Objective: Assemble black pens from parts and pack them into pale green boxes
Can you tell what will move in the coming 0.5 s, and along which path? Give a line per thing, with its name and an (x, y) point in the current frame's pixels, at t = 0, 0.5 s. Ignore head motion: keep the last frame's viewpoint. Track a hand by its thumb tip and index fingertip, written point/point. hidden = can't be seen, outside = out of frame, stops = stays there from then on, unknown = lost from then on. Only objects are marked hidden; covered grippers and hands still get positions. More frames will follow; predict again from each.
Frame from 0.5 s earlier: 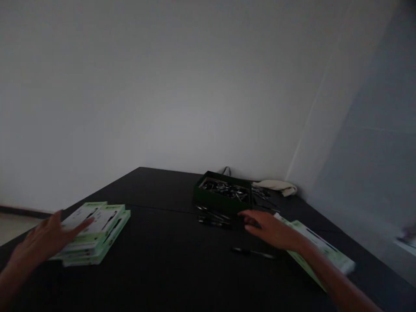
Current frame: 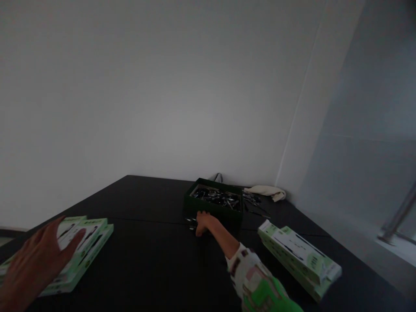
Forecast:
bunch of black pens: (195, 224) (196, 238)
right hand: (193, 226)/(195, 221) (198, 244)/(199, 237)

